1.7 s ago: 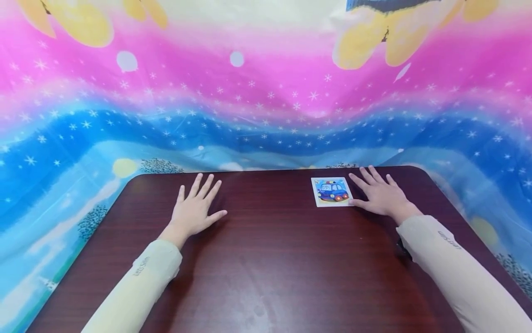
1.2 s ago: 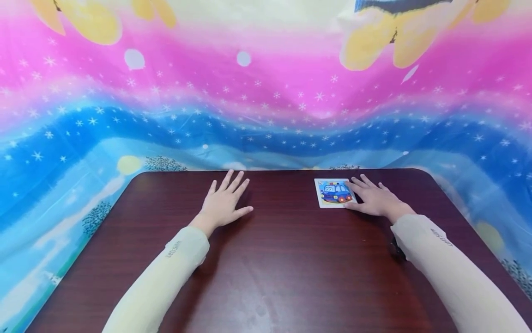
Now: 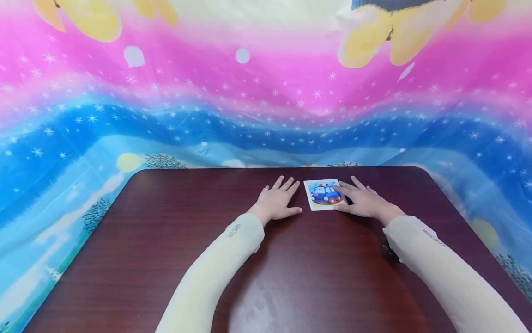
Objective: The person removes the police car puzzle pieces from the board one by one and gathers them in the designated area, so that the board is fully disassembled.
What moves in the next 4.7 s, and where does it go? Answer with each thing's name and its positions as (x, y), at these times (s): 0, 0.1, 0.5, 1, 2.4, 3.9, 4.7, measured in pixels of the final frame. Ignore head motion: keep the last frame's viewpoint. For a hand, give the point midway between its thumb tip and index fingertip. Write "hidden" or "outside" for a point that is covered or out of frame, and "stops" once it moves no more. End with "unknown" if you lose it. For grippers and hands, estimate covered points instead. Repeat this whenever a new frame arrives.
police car puzzle board: (325, 194) (324, 196) (321, 199) (315, 204) (295, 230) (283, 258) (283, 258)
right hand: (337, 197) (336, 198) (332, 201) (326, 206) (312, 235) (302, 265) (286, 247)

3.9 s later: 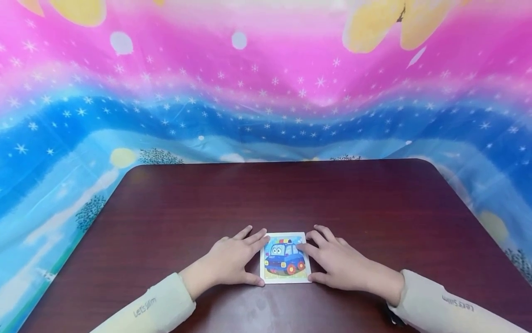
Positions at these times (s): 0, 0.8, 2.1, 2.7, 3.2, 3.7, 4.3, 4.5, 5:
blue corner puzzle piece with yellow spot: (273, 243) (273, 243) (261, 245) (264, 241) (265, 241) (264, 242) (262, 239) stops
right hand: (305, 264) (288, 246) (275, 248) (274, 248) (274, 248) (274, 247) (275, 242) stops

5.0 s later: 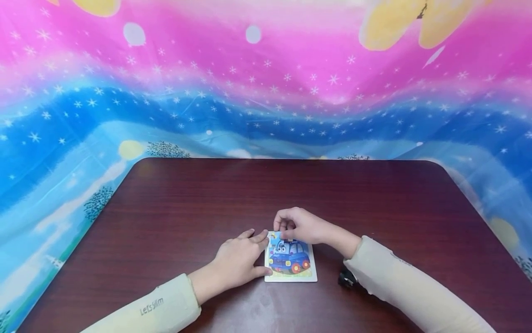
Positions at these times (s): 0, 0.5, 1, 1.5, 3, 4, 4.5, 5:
blue corner puzzle piece with yellow spot: (276, 238) (289, 232) (310, 228) (327, 226) (332, 236) hidden hidden hidden
right hand: (282, 236) (293, 227) (315, 224) (331, 222) (339, 227) (292, 244) (287, 247) (287, 248)

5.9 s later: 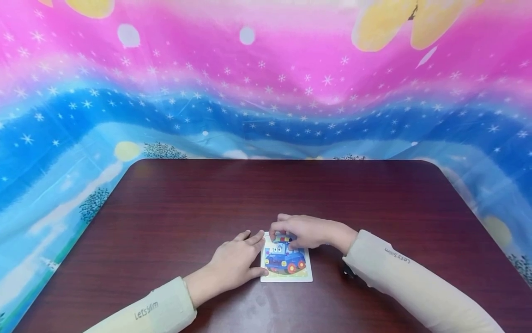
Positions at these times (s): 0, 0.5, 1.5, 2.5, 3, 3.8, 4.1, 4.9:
puzzle piece with siren lights: (284, 239) (286, 238) (291, 232) (325, 229) (344, 228) (348, 232) stops
right hand: (283, 248) (286, 244) (289, 233) (326, 228) (346, 225) (352, 230) stops

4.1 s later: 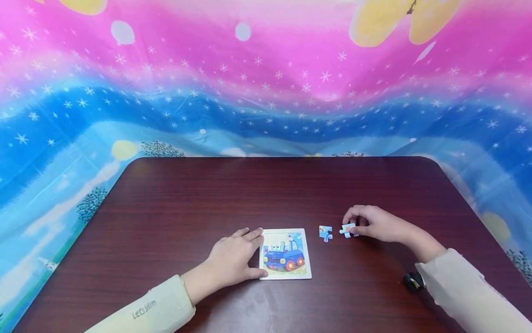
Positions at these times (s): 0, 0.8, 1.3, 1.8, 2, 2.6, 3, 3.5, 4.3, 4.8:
right hand: (351, 229) (350, 229) (325, 230) (297, 242) (296, 245) (296, 247) (297, 246) (294, 237) (293, 234) (300, 225)

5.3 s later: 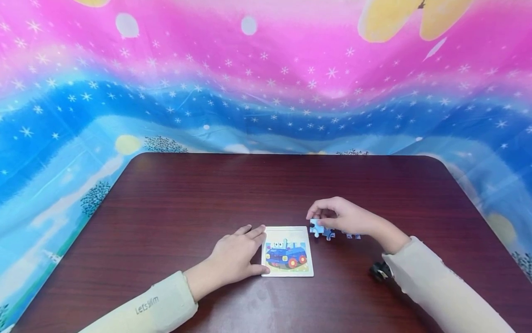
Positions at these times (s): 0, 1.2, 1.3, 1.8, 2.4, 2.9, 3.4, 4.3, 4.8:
light blue sky corner puzzle piece: (317, 227) (358, 223) (362, 224) (375, 223) (375, 230) stops
right hand: (315, 222) (357, 218) (361, 218) (375, 218) (373, 225) (377, 220) (329, 214) (282, 243) (284, 247)

